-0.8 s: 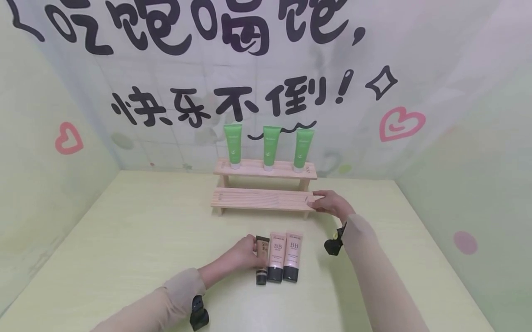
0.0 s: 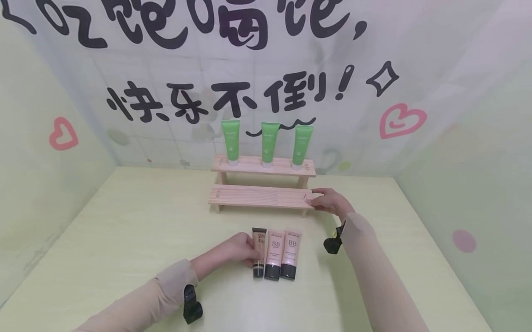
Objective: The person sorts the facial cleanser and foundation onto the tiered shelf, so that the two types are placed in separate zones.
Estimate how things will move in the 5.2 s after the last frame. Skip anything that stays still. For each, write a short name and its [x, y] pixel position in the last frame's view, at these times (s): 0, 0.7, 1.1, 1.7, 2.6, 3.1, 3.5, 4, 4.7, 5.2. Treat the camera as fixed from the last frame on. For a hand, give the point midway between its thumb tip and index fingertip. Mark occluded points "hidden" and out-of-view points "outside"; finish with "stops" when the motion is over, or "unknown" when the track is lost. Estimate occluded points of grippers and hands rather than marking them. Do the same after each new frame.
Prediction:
small brown foundation tube: [258, 253] [271, 216] [283, 200] [296, 185] stops
left hand: [260, 258] [272, 219] [285, 202] [298, 188] [298, 189] [288, 202] [278, 214] [269, 235] [274, 255] [275, 257]

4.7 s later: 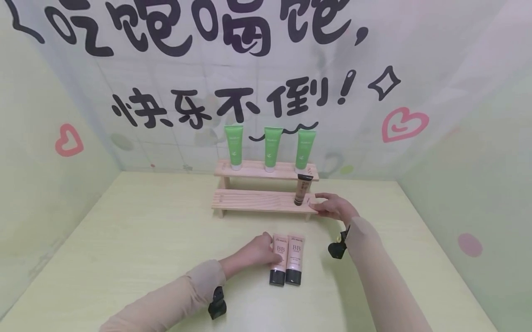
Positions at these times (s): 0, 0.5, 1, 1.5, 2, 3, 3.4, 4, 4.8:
pink BB cream tube: [278, 259] [279, 260] [273, 231] [271, 215] [269, 192] [269, 187] stops
left hand: [278, 260] [279, 261] [272, 230] [270, 213] [268, 189] [266, 186] [264, 203] [291, 242] [302, 264]

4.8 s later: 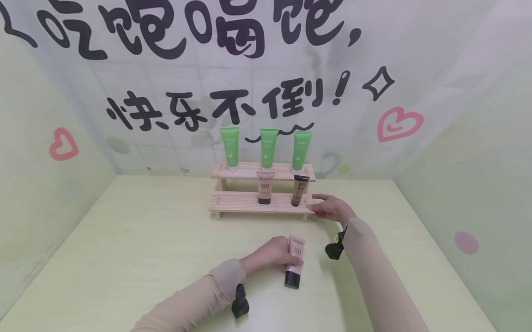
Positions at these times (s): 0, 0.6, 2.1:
pink BB cream tube: [294, 261] [285, 254] [231, 189]
left hand: [299, 264] [287, 253] [232, 188]

